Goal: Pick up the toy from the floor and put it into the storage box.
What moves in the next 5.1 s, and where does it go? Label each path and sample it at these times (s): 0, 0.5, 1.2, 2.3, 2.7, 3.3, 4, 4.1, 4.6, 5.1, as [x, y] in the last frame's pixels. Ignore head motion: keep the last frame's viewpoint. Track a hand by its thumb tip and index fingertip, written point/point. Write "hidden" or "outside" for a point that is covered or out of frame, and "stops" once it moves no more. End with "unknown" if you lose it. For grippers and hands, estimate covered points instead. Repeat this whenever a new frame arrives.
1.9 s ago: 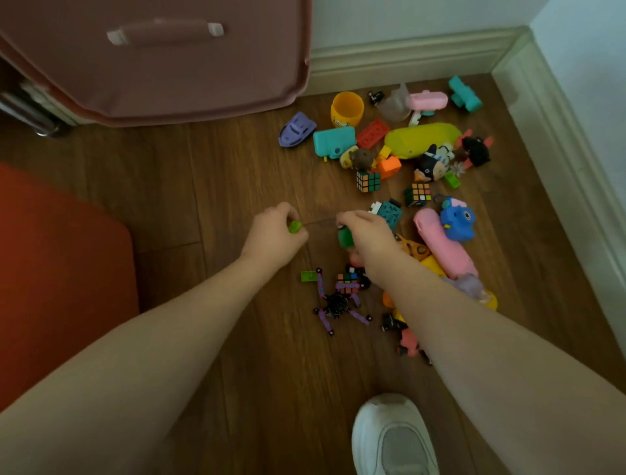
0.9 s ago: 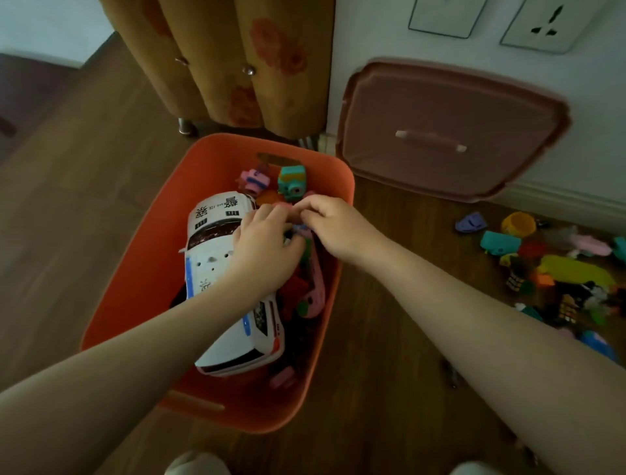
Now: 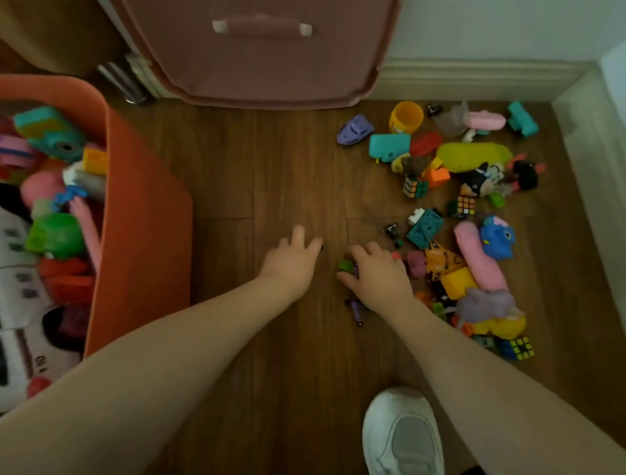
flat lime green brick: [346, 265] [408, 243] hidden hidden hidden hidden hidden hidden hidden hidden
black spider toy with purple legs: [355, 307] [355, 307] [338, 297] [283, 257] [264, 229] outside [18, 195] [36, 193] stops
left hand: [296, 269]/[321, 235] [344, 260]/[347, 263] [339, 307]/[336, 282] [300, 264]/[289, 249] [292, 231]/[286, 220] outside [29, 183]/outside [31, 196]/outside [213, 256]/[226, 180] [318, 294]/[329, 245]
right hand: [340, 270]/[347, 247] [402, 248]/[398, 234] [373, 280]/[381, 257] [351, 267]/[346, 252] [290, 208]/[294, 223] outside [51, 220]/[36, 169] [68, 224]/[61, 173] [330, 276]/[339, 242] [377, 301]/[374, 272]

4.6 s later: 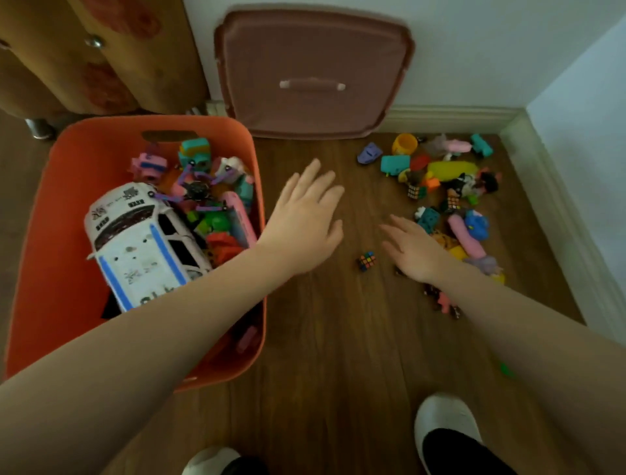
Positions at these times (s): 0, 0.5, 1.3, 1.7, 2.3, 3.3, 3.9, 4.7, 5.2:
mini multicolored puzzle cube: [367, 261] [367, 261] hidden hidden [395, 293] hidden hidden hidden hidden
round orange toy piece: hidden hidden hidden [439, 276] [437, 278] [41, 356] hidden hidden hidden
small yellow and black toy pieces: [441, 284] [441, 284] [441, 284] [439, 285] [429, 257] hidden hidden hidden hidden
bunch of small black toy parts: hidden hidden hidden hidden hidden hidden hidden [424, 289] [435, 271]
left hand: [341, 211]/[342, 171] [364, 264]/[367, 230] [433, 279]/[441, 256] [430, 280]/[421, 276] [427, 268]/[411, 290] [130, 300]/[135, 292] [251, 270]/[252, 219] [387, 269]/[389, 240] [410, 254]/[416, 217]
right hand: [383, 240]/[381, 222] [402, 271]/[395, 253] [445, 275]/[444, 272] [425, 290]/[426, 270] [410, 248]/[423, 257] [225, 265]/[210, 250] [262, 254]/[251, 225] [416, 292]/[417, 256] [422, 273]/[423, 268]

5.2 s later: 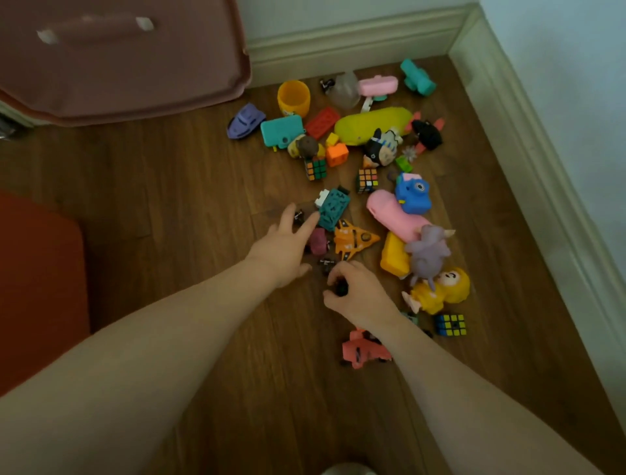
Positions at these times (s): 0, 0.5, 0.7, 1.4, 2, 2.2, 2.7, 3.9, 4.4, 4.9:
small dark pink toy: [318, 241] [327, 254] [324, 253] [279, 256] [202, 294] [194, 308] outside hidden hidden hidden
bunch of small black toy parts: [339, 286] [345, 266] [338, 275] hidden hidden hidden outside hidden hidden hidden
left hand: [308, 264]/[314, 208] [303, 255]/[311, 238] [305, 256]/[307, 242] [280, 263]/[281, 246] [215, 296]/[222, 279] [211, 309]/[218, 291] outside outside [148, 418]/[178, 382] [112, 410]/[131, 386]
right hand: [322, 291]/[325, 283] [329, 262]/[339, 263] [324, 270]/[342, 251] [308, 290]/[308, 287] [279, 283]/[287, 262] [277, 283]/[285, 274] outside outside [204, 333]/[209, 331] [111, 357]/[110, 340]

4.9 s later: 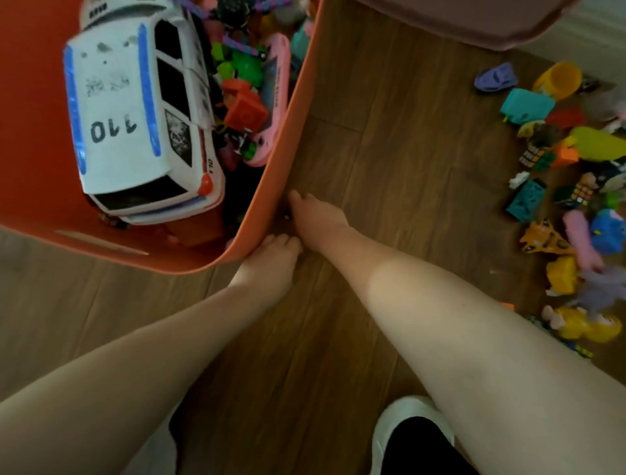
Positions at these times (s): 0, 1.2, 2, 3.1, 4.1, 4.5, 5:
small dark bead: [287, 216] [217, 147] hidden hidden hidden hidden hidden
coral pink flat toy: [486, 329] [486, 329] [486, 329] [491, 308] [492, 285] [528, 212] outside
small orange block: [508, 307] [508, 307] [508, 307] hidden hidden [489, 249] hidden
puzzle cube with blue and yellow faces: [572, 353] [572, 353] [572, 353] [572, 353] [538, 327] [542, 219] [259, 46]
small army green toy vehicle: [534, 327] [534, 327] [534, 327] hidden [565, 336] [550, 251] [297, 75]
left hand: [287, 253]/[299, 245] [201, 230]/[221, 210] [476, 318]/[501, 301] [480, 320]/[478, 293] [480, 296]/[479, 269] [524, 227]/[508, 241] [177, 33]/[177, 49]
right hand: [293, 213]/[290, 199] [209, 128]/[212, 125] [613, 300]/[598, 299] [547, 337]/[551, 320] [544, 319]/[548, 314] [562, 210]/[532, 210] [261, 19]/[243, 16]

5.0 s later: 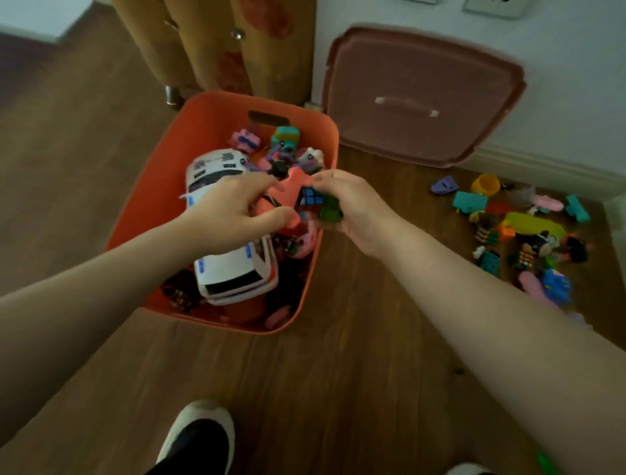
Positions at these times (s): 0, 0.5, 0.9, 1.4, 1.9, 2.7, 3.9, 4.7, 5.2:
coral pink flat toy: [286, 194] [149, 280] hidden hidden hidden hidden hidden hidden hidden
puzzle cube with blue and yellow faces: [311, 198] [282, 285] hidden hidden hidden hidden hidden hidden hidden
small army green toy vehicle: [331, 209] [277, 265] hidden hidden hidden hidden hidden hidden hidden
black and silver toy axle parts: [509, 395] [509, 395] [509, 395] [509, 395] [509, 395] [509, 395] [516, 384] [343, 238] hidden
tiny black toy wheel: [459, 371] [459, 371] [459, 371] [459, 371] [459, 371] [459, 371] [474, 356] hidden hidden
left hand: [296, 209]/[284, 209] [183, 292]/[212, 251] [300, 265]/[316, 254] [464, 332]/[483, 321] [454, 322]/[475, 312] [473, 359]/[473, 355] [475, 350]/[478, 367] [277, 194]/[286, 199] [216, 242]/[226, 225]
right hand: [310, 184]/[303, 185] [286, 254]/[264, 264] [343, 215]/[328, 216] [518, 339]/[506, 335] [523, 390]/[510, 374] [518, 379]/[510, 372] [510, 368]/[507, 381] [328, 216]/[319, 223] [278, 208]/[266, 218]

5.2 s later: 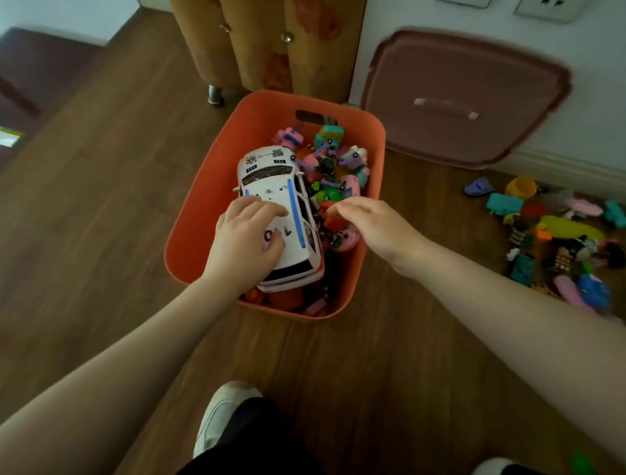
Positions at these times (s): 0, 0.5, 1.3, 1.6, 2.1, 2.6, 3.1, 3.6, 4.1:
small bright green toy: [582, 462] [582, 462] hidden hidden hidden hidden [601, 363] hidden hidden
lavender animal figure: [612, 331] [612, 331] [612, 331] [612, 331] [582, 338] [576, 331] [515, 321] [496, 315] [481, 312]
yellow hooded doll: [595, 363] [595, 363] [595, 363] [595, 363] [578, 362] [586, 374] [568, 323] [534, 348] [515, 349]
orange toy jet: [557, 296] [557, 296] [557, 296] [557, 296] [557, 296] [557, 296] [557, 296] [534, 292] [508, 286]
chunky yellow block: [583, 324] [583, 324] [583, 324] [583, 324] [583, 324] [583, 324] [583, 324] [541, 321] [534, 312]
left hand: [277, 231]/[283, 215] [500, 308]/[519, 300] [559, 358]/[562, 340] [585, 343]/[625, 319] [572, 353]/[606, 326] [595, 360]/[590, 312] [520, 332]/[536, 300] [502, 325]/[514, 301] [496, 329]/[494, 291]
right hand: [336, 201]/[322, 210] [550, 278]/[535, 277] [582, 447]/[573, 421] outside [571, 364]/[587, 347] [585, 374]/[580, 372] [568, 322]/[557, 324] [545, 360]/[536, 327] [525, 362]/[511, 290]

